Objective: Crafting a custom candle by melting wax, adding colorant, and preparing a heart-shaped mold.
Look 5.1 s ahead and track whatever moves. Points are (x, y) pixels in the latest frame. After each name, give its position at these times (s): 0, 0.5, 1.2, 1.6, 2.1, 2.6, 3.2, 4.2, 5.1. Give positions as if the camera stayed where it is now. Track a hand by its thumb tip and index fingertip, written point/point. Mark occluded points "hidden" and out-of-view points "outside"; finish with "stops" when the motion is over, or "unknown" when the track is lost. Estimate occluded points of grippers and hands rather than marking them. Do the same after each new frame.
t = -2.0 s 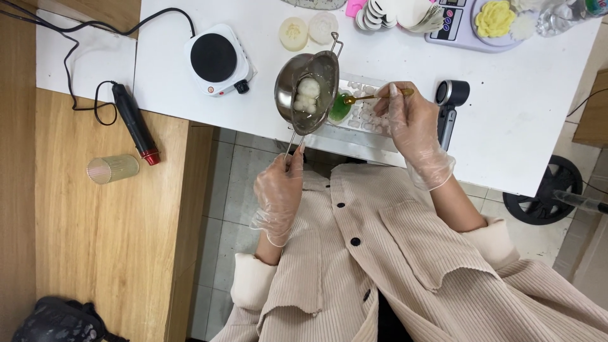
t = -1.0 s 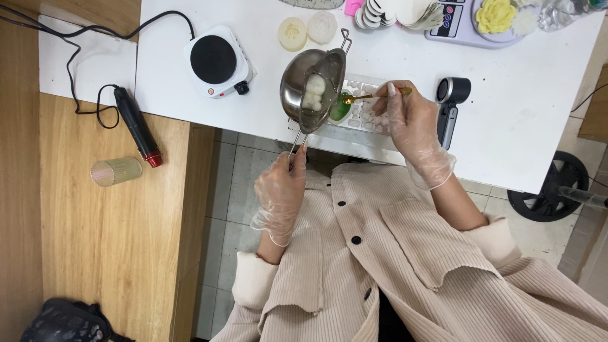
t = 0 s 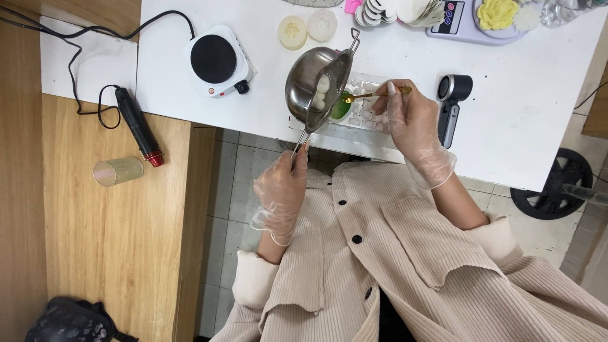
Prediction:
stainless steel melting pot: (317, 87) (324, 87) (326, 89) (327, 89) (321, 88) (306, 88) (308, 86) (197, 50) (197, 49)
small gold spoon: (373, 94) (374, 95) (373, 95) (373, 95) (374, 95) (377, 97) (382, 97) (380, 101) (361, 112)
left hand: (304, 148)/(294, 171) (307, 147)/(296, 165) (308, 148)/(297, 168) (307, 147)/(296, 170) (304, 146)/(294, 163) (300, 146)/(295, 171) (305, 137)/(301, 159) (235, 89)/(239, 107) (219, 99)/(222, 106)
right hand: (391, 89)/(382, 90) (387, 90)/(380, 92) (387, 90)/(379, 91) (387, 90)/(380, 92) (388, 91)/(381, 93) (392, 94)/(383, 94) (394, 95)/(384, 95) (396, 103)/(389, 103) (366, 117)/(367, 115)

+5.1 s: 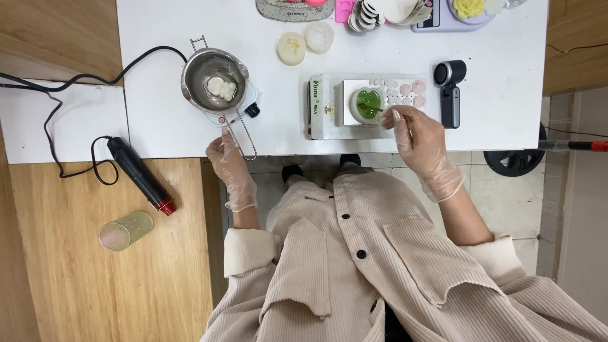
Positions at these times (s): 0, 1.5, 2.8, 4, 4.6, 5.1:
small gold spoon: (385, 111) (384, 112) (376, 130) (366, 136) (378, 117) (383, 113)
left hand: (225, 131)/(226, 137) (221, 145)/(206, 144) (302, 130)/(281, 118) (313, 137)/(300, 123) (312, 140)/(298, 126) (312, 142)/(297, 131)
right hand: (392, 114)/(390, 112) (393, 122)/(390, 119) (379, 143)/(379, 135) (372, 157)/(367, 143) (389, 118)/(382, 118) (390, 126)/(388, 119)

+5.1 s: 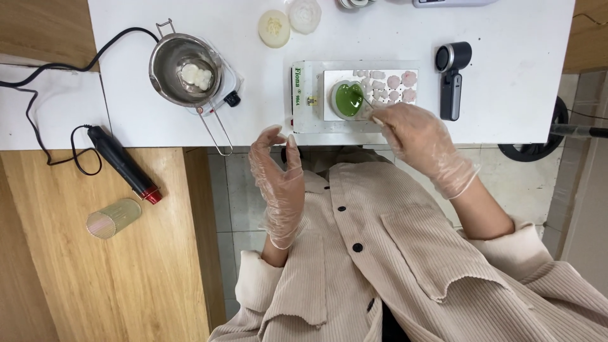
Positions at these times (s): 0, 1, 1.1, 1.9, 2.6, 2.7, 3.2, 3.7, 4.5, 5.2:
small gold spoon: (372, 107) (380, 120) (380, 125) (397, 130) (408, 128) (402, 124) (403, 121) (401, 125) (208, 78) (206, 74)
left hand: (293, 140)/(277, 128) (347, 147)/(354, 144) (360, 149)/(375, 149) (379, 126)/(395, 121) (378, 121)/(395, 113) (380, 117)/(393, 110) (387, 110)/(391, 107) (389, 122)/(401, 115) (275, 183)/(288, 170) unknown
right hand: (380, 121)/(378, 114) (389, 138)/(384, 128) (385, 148)/(380, 133) (401, 155)/(390, 137) (411, 136)/(403, 125) (416, 126)/(403, 116) (414, 116)/(407, 104) (421, 118)/(415, 133) (217, 65)/(252, 65) (462, 32)/(479, 41)

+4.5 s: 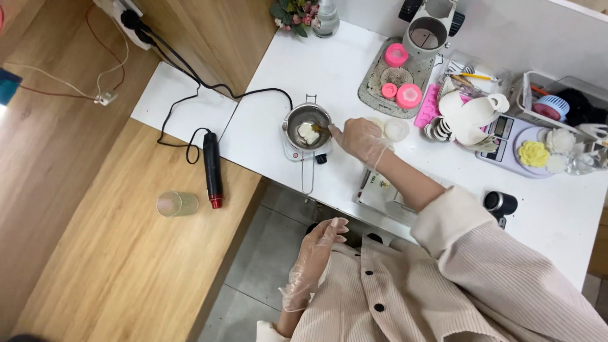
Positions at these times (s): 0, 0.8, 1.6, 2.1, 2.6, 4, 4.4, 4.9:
yellow-handled craft tool: (476, 76) (476, 76) (476, 76) (465, 81) (586, 106) (487, 173) (479, 174) (486, 170)
right hand: (332, 128)/(353, 139) (521, 177)/(531, 191) (465, 85)/(464, 72) (459, 84)/(458, 78) (533, 116)/(529, 84) (460, 176)/(459, 172) (452, 179)/(451, 177) (458, 176)/(457, 174)

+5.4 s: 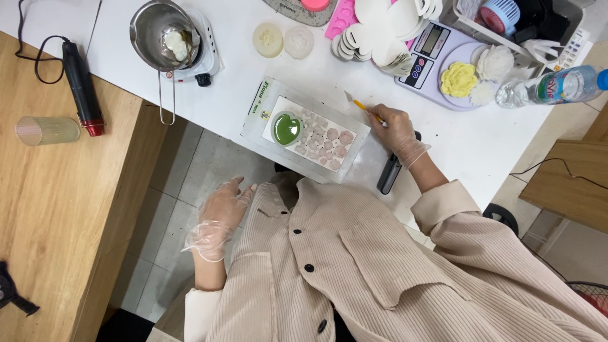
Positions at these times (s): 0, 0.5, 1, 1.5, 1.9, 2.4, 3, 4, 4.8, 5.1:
yellow-handled craft tool: (368, 111) (366, 112) (365, 105) (365, 98) (364, 100) (367, 96) (322, 169) (321, 181) (319, 179) (335, 159)
left hand: (254, 186)/(239, 178) (256, 187)/(241, 179) (258, 190)/(242, 183) (257, 191)/(242, 184) (256, 192)/(241, 185) (256, 187)/(242, 179) (280, 158)/(244, 112) (270, 151)/(247, 106) (278, 155)/(271, 97) (277, 157)/(271, 99)
right hand: (370, 114)/(371, 109) (368, 115)/(369, 110) (365, 110)/(367, 106) (365, 106)/(365, 102) (363, 106)/(365, 104) (372, 97)/(368, 100) (326, 180)/(328, 174) (321, 191)/(325, 186) (326, 183)/(325, 178) (338, 162)/(343, 158)

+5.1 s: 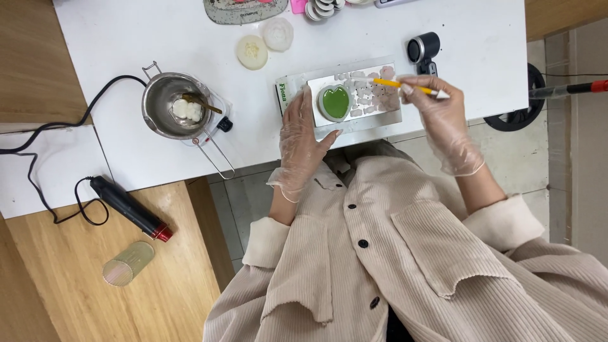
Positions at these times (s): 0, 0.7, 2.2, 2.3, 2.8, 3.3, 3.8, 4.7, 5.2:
yellow-handled craft tool: (403, 86) (337, 22) (339, 18) (340, 18) (352, 18) (374, 28) (387, 60) (391, 95) (380, 105)
left hand: (339, 133)/(306, 86) (341, 124)/(302, 89) (346, 122)/(300, 106) (344, 121)/(299, 106) (342, 120)/(298, 102) (339, 121)/(296, 100) (333, 129)/(297, 101) (330, 140)/(299, 106) (330, 141)/(298, 106)
right hand: (405, 88)/(403, 83) outside/(333, 14) outside/(334, 14) outside/(335, 13) outside/(349, 14) (375, 3)/(369, 27) (394, 44)/(386, 57) (404, 88)/(392, 94) (395, 96)/(382, 101)

